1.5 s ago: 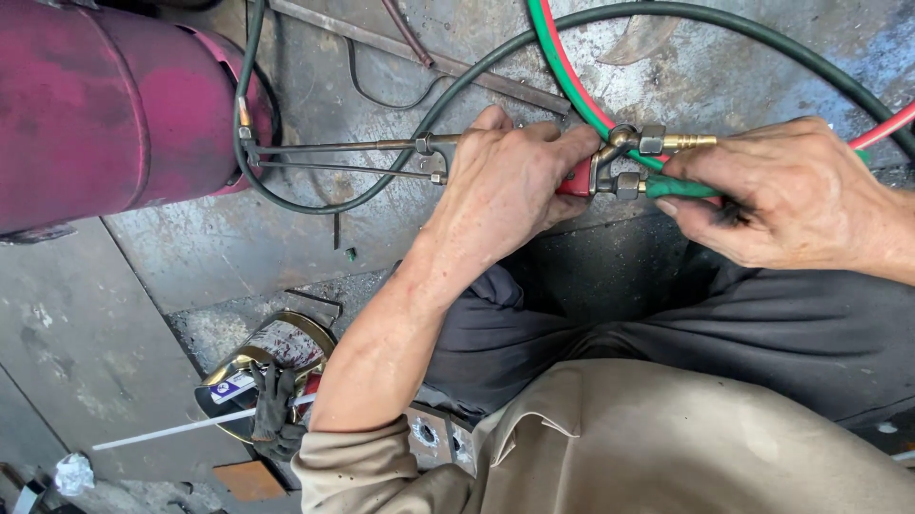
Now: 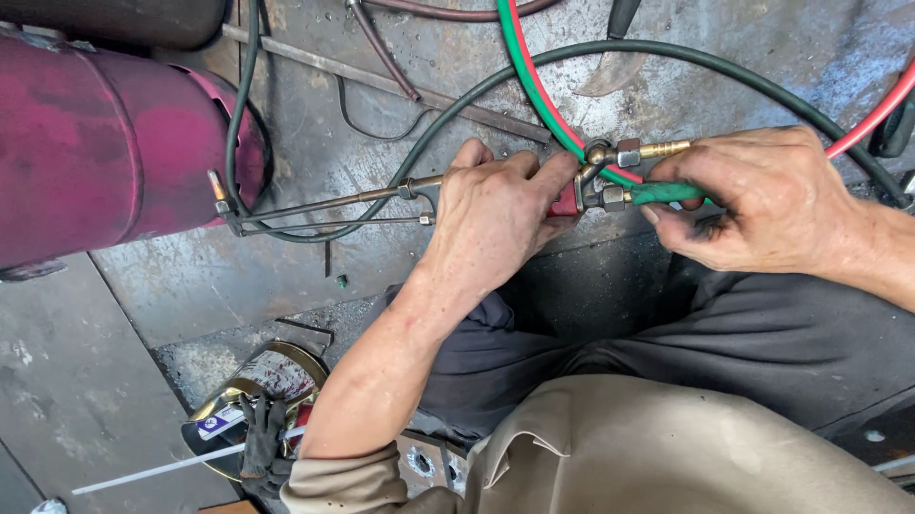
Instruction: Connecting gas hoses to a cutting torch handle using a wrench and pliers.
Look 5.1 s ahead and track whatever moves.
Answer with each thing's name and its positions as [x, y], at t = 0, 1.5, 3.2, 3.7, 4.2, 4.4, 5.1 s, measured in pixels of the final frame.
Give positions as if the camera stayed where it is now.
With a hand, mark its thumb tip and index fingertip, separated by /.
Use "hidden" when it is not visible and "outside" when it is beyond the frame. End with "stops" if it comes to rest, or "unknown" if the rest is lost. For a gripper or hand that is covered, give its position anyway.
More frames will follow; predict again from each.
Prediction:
cutting torch with red handle: [426, 196] [431, 196] [428, 172] [411, 173] [410, 178] stops
silver utility knife: hidden [788, 162] hidden [703, 126] stops
left hand: [563, 227]/[563, 172] [583, 234]/[552, 186] [581, 186]/[535, 164] [593, 213]/[539, 182] [594, 217]/[542, 182] [595, 216]/[541, 185] [600, 214]/[547, 180]
right hand: [656, 213]/[663, 183] outside/[914, 21] unknown

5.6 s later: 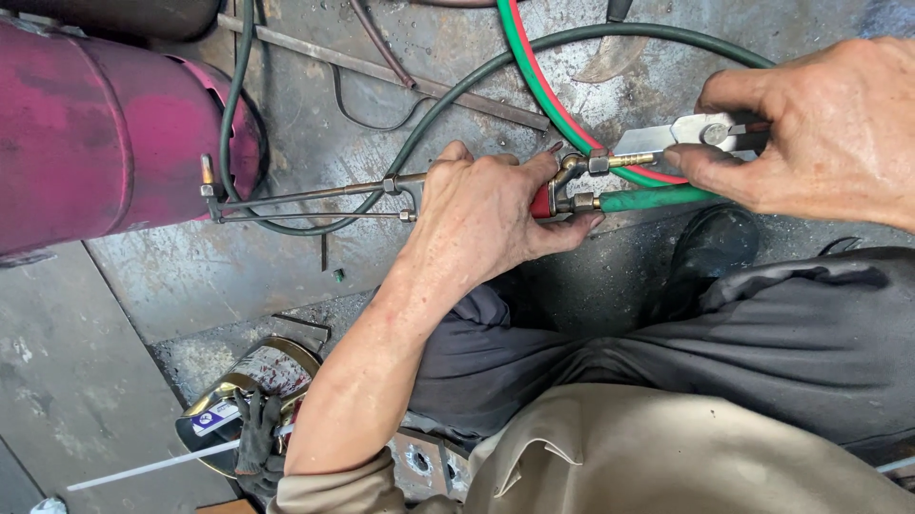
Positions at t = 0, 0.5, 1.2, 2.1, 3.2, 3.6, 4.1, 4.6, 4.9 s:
silver utility knife: [703, 133] [702, 134] [693, 170] [681, 166] [709, 127] stops
left hand: [595, 228]/[547, 191] [596, 229]/[545, 195] [594, 225]/[549, 185] [591, 217]/[554, 174] [596, 226]/[554, 183] [598, 227]/[564, 177] [599, 231]/[555, 184] [599, 231]/[547, 193] [599, 229]/[550, 191]
right hand: [677, 153]/[707, 115] [667, 157]/[708, 115] [664, 186]/[698, 161] [656, 189]/[685, 163] [680, 151]/[712, 115] stops

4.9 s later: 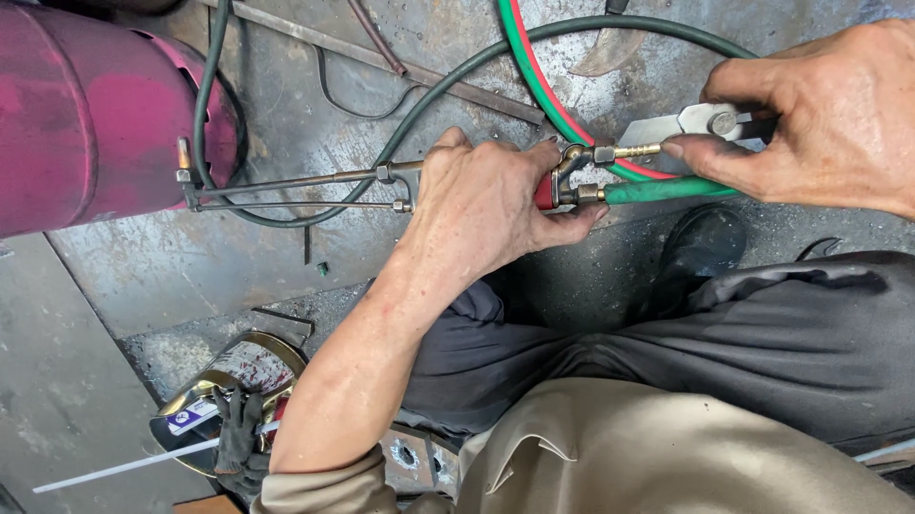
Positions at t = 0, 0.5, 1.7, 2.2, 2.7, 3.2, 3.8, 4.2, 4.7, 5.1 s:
cutting torch with red handle: [407, 180] [408, 181] [408, 181] [407, 184] [409, 185] [410, 193] [411, 204] [409, 207] [411, 201] [411, 198]
silver utility knife: [708, 123] [707, 125] [705, 126] [702, 127] [707, 166] [696, 169] [700, 164] [703, 156] [702, 161] [699, 165]
left hand: [602, 223]/[551, 183] [602, 222]/[550, 185] [603, 223]/[550, 184] [602, 224]/[547, 186] [604, 221]/[570, 163] [606, 218]/[572, 155] [611, 214]/[560, 176] [612, 208]/[565, 174] [608, 211]/[560, 180] [611, 215]/[558, 180]
right hand: [679, 148]/[716, 109] [677, 148]/[712, 111] [684, 152]/[704, 109] [681, 149]/[708, 111] [679, 187]/[710, 154] [673, 191]/[717, 161] [673, 185]/[713, 151] [676, 176]/[715, 145] [676, 184]/[724, 156] [674, 185]/[717, 157]

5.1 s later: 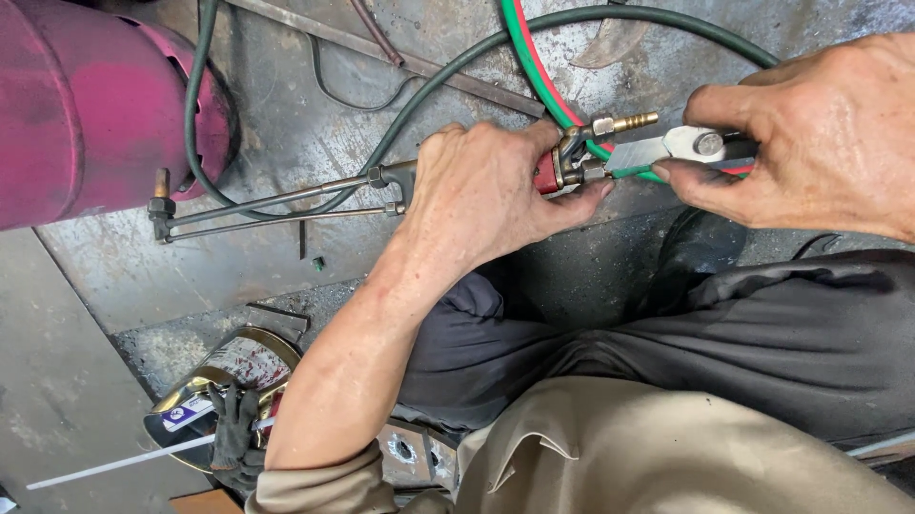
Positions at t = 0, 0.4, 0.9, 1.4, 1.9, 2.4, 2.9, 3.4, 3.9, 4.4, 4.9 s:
cutting torch with red handle: [402, 178] [401, 180] [403, 178] [405, 180] [402, 179] [401, 177] [400, 180] [414, 189] [458, 193] [452, 193] [409, 190]
green and red twin gas hose: [549, 100] [549, 100] [549, 100] [549, 100] [549, 100] [549, 100] [549, 100] [549, 100] [545, 61] [533, 52] [547, 44]
silver utility knife: [692, 144] [689, 147] [689, 146] [685, 145] [694, 139] [689, 139] [689, 134] [714, 124] [729, 83] [731, 75] outside
left hand: [604, 194]/[551, 160] [601, 194]/[551, 160] [601, 194]/[560, 154] [599, 194]/[560, 152] [594, 191]/[549, 159] [595, 188]/[545, 164] [599, 188]/[551, 153] [611, 183]/[550, 165] [636, 158]/[577, 156] [641, 147]/[574, 153] [609, 175]/[542, 166]
right hand: [668, 165]/[710, 135] [668, 166]/[707, 137] [665, 166]/[709, 140] [664, 164]/[705, 131] [672, 159]/[715, 132] [668, 158]/[713, 131] [669, 160]/[712, 122] [692, 156]/[725, 113] [699, 120]/[708, 87] [709, 93]/[702, 90] outside

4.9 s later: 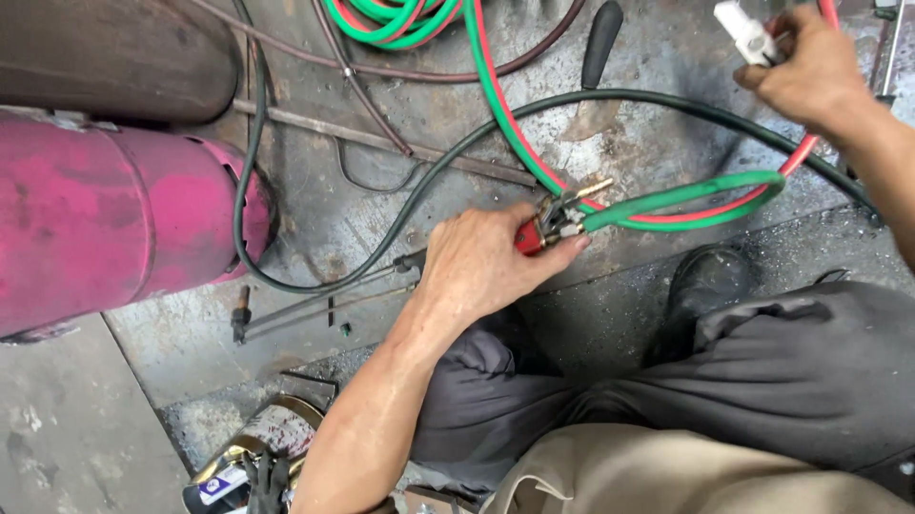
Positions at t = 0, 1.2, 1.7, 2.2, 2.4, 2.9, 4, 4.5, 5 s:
cutting torch with red handle: [417, 263] [416, 227] [458, 227] [476, 59] [388, 45] [439, 43] [212, 230] [209, 297] [212, 343]
green and red twin gas hose: [522, 150] hidden hidden [480, 189] [557, 282] [540, 315] [489, 103] [479, 135] [486, 144]
silver utility knife: [752, 39] hidden hidden hidden hidden hidden [754, 66] stops
left hand: [579, 247]/[528, 239] [569, 225]/[520, 187] [568, 188]/[512, 157] [512, 101]/[552, 104] [471, 104]/[503, 84] [560, 150]/[533, 108] [195, 192]/[332, 177] [249, 268]/[377, 287] [330, 244]/[405, 316]

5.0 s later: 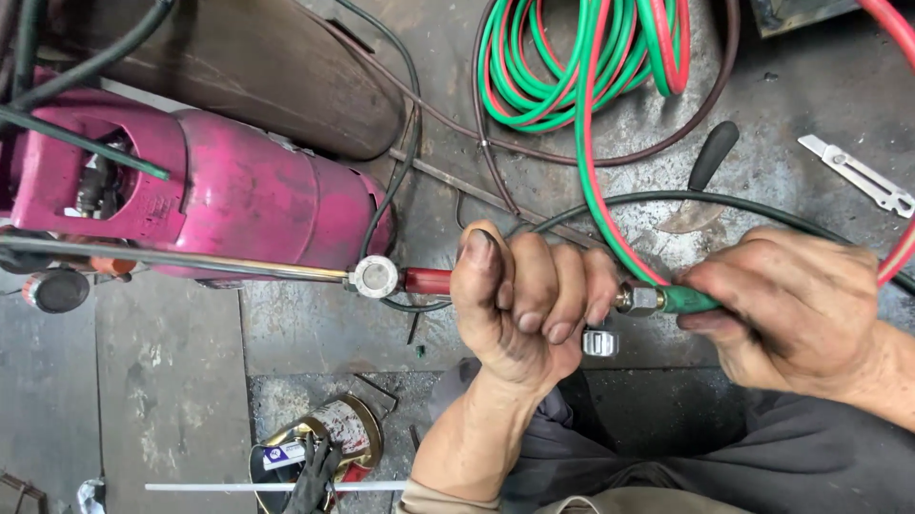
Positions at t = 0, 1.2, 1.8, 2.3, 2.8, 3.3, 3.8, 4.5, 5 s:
cutting torch with red handle: [379, 278] [467, 237] [422, 235] [425, 231] [438, 216] [426, 221] [447, 234] [512, 238] [446, 199]
green and red twin gas hose: [592, 193] [556, 170] [605, 191] [568, 177] [557, 173] [564, 178] [570, 189] [535, 199] [572, 175]
left hand: [471, 234]/[504, 300] [558, 190]/[562, 248] [482, 191]/[512, 249] [486, 191]/[522, 255] [527, 194]/[536, 266] [498, 189]/[517, 249] [532, 219]/[529, 261] [605, 304]/[578, 308] [478, 184]/[523, 225]
right hand: [680, 316]/[697, 273] [667, 244]/[668, 257] [652, 303]/[667, 256] [658, 268]/[673, 246] [671, 279]/[671, 267] [653, 257]/[661, 246] [658, 282]/[656, 271] [648, 329]/[651, 359] [641, 281]/[644, 275]

